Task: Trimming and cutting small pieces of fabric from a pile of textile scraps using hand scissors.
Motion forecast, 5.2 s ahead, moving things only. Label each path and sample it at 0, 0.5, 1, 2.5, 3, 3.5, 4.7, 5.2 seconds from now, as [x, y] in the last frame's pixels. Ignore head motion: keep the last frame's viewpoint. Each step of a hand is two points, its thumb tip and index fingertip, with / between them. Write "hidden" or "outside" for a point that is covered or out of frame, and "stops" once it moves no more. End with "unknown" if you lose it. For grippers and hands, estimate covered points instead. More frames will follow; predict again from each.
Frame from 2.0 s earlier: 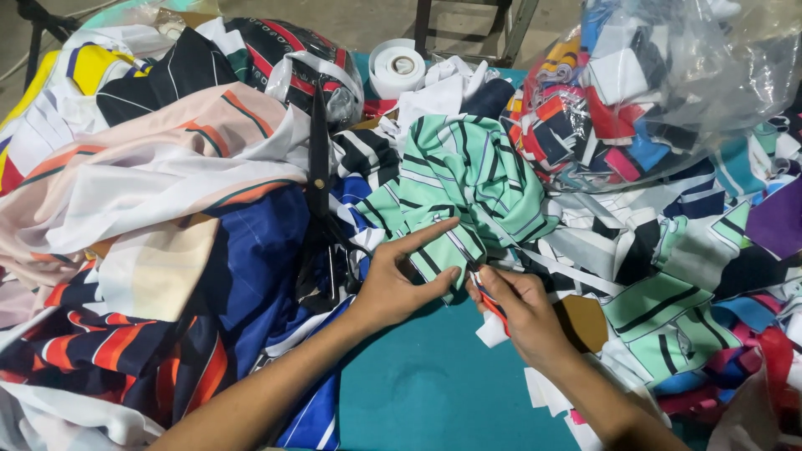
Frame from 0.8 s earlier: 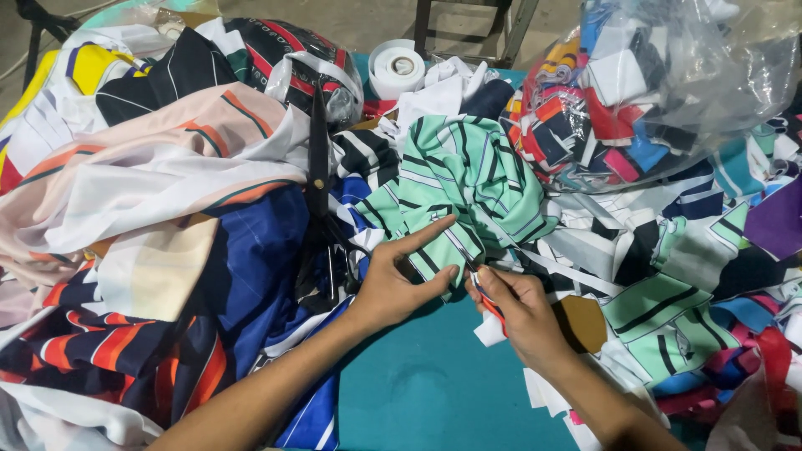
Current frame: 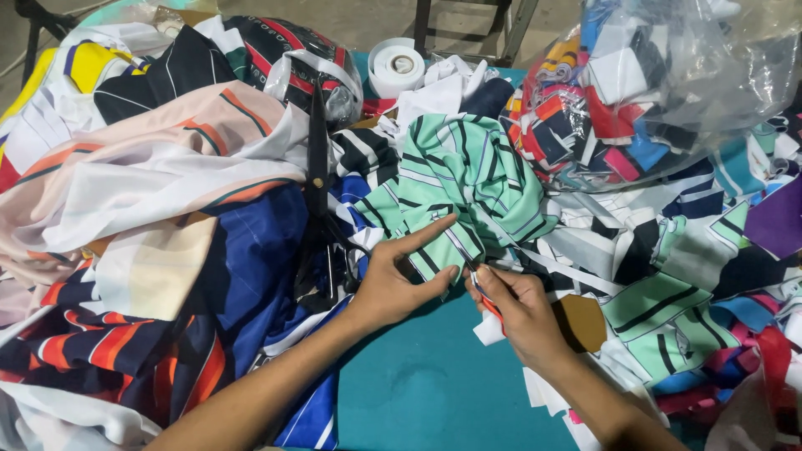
left hand: [456, 273]/[453, 212] [455, 274]/[453, 215] [455, 272]/[454, 213] [456, 274]/[458, 220] [458, 276]/[460, 221] [457, 276]/[458, 221] [459, 281]/[463, 224] [461, 282]/[464, 225]

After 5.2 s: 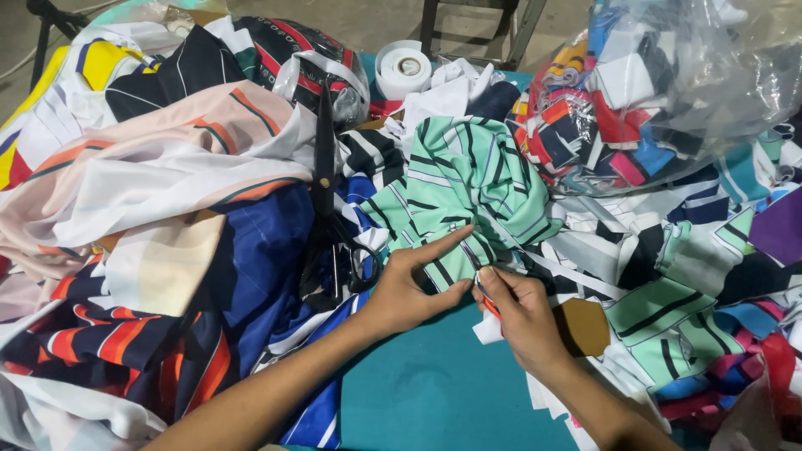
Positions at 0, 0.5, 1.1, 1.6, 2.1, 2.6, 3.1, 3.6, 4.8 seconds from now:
left hand: [468, 284]/[471, 227] [468, 286]/[472, 228] [467, 286]/[473, 229] [462, 263]/[466, 222] [455, 249]/[456, 218] [464, 268]/[459, 219] [470, 274]/[458, 217] stops
right hand: [485, 267]/[481, 306] [484, 268]/[478, 306] [484, 268]/[480, 305] [486, 266]/[480, 303] [486, 267]/[463, 282] [482, 270]/[473, 300] [482, 273]/[463, 289] [480, 273]/[467, 299] [482, 272]/[474, 306]

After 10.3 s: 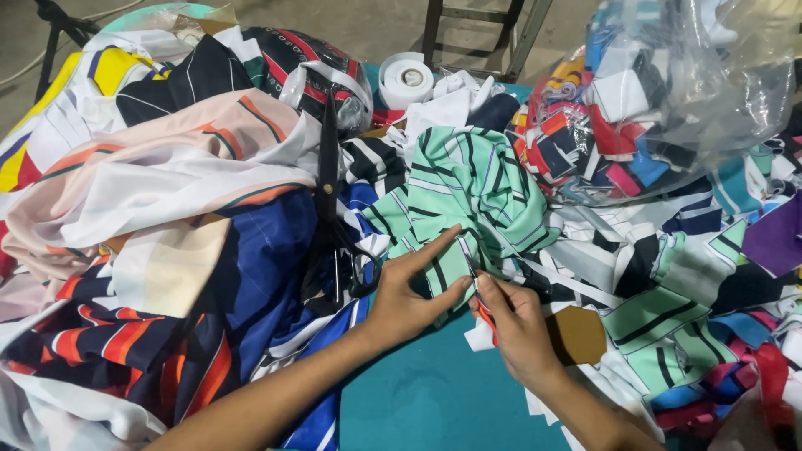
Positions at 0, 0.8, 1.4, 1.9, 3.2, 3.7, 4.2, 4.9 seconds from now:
right hand: [481, 277]/[471, 307] [483, 277]/[473, 308] [482, 278]/[458, 279] [482, 278]/[457, 284] [483, 278]/[463, 293] [485, 277]/[466, 296] [487, 275]/[475, 303] [485, 278]/[476, 307]

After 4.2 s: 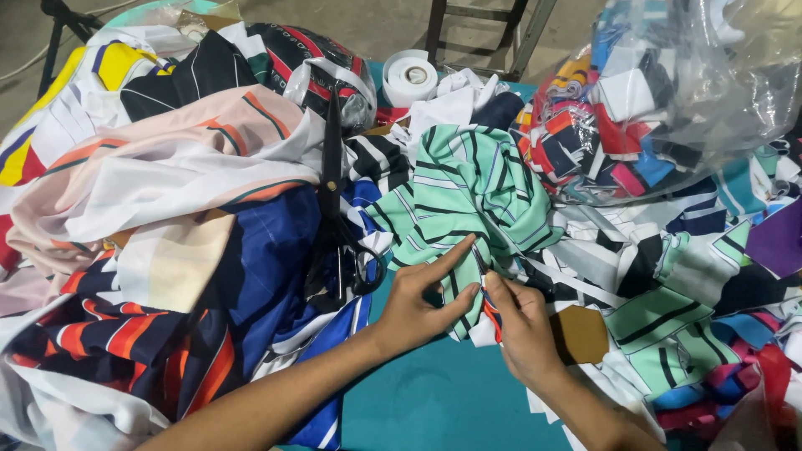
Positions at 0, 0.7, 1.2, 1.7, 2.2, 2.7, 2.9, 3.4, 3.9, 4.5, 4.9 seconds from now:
small red-handled thread snips: [486, 291] [484, 289] [483, 288] [484, 291] [481, 294] [486, 295] [487, 293] [485, 287] [498, 276] stops
left hand: [475, 288]/[470, 237] [470, 278]/[462, 224] [462, 268]/[444, 209] [467, 277]/[446, 207] [457, 263]/[428, 199] [450, 258]/[423, 195] [439, 248]/[408, 188] [456, 259]/[436, 206] [467, 270]/[452, 275] [463, 264]/[462, 228] [458, 260]/[456, 231]
right hand: [491, 275]/[478, 302] [489, 277]/[480, 306] [488, 275]/[477, 301] [487, 277]/[468, 290] [486, 281]/[472, 308] [492, 280]/[474, 306] [495, 282]/[479, 312] [496, 276]/[466, 277] [478, 283]/[476, 294] [475, 285]/[467, 279] [479, 281]/[467, 269]

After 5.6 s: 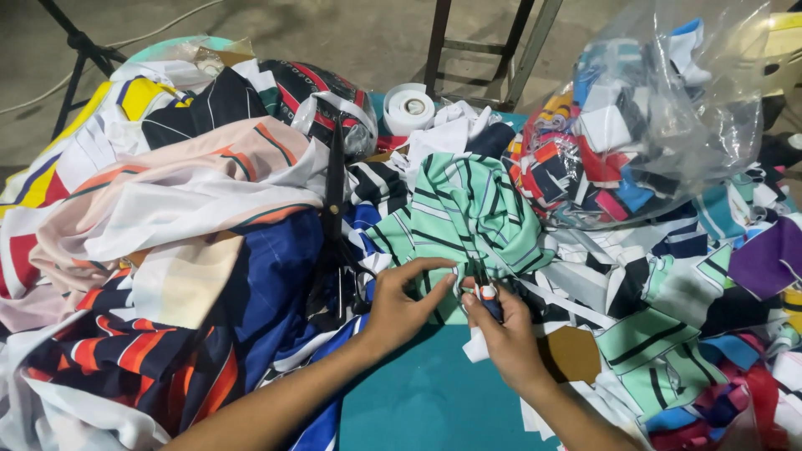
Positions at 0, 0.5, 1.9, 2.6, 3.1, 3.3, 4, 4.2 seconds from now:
left hand: [454, 277]/[456, 267] [455, 286]/[458, 275] [454, 275]/[455, 263] [460, 286]/[460, 268] [460, 286]/[461, 269] [460, 286]/[460, 269] [468, 298]/[469, 269] [455, 280]/[461, 271]
right hand: [468, 297]/[460, 285] [464, 291]/[465, 306] [466, 293]/[464, 297] [469, 295]/[464, 298] [469, 295]/[465, 299] [470, 295]/[466, 299] [479, 292]/[475, 295] [482, 291]/[474, 290]

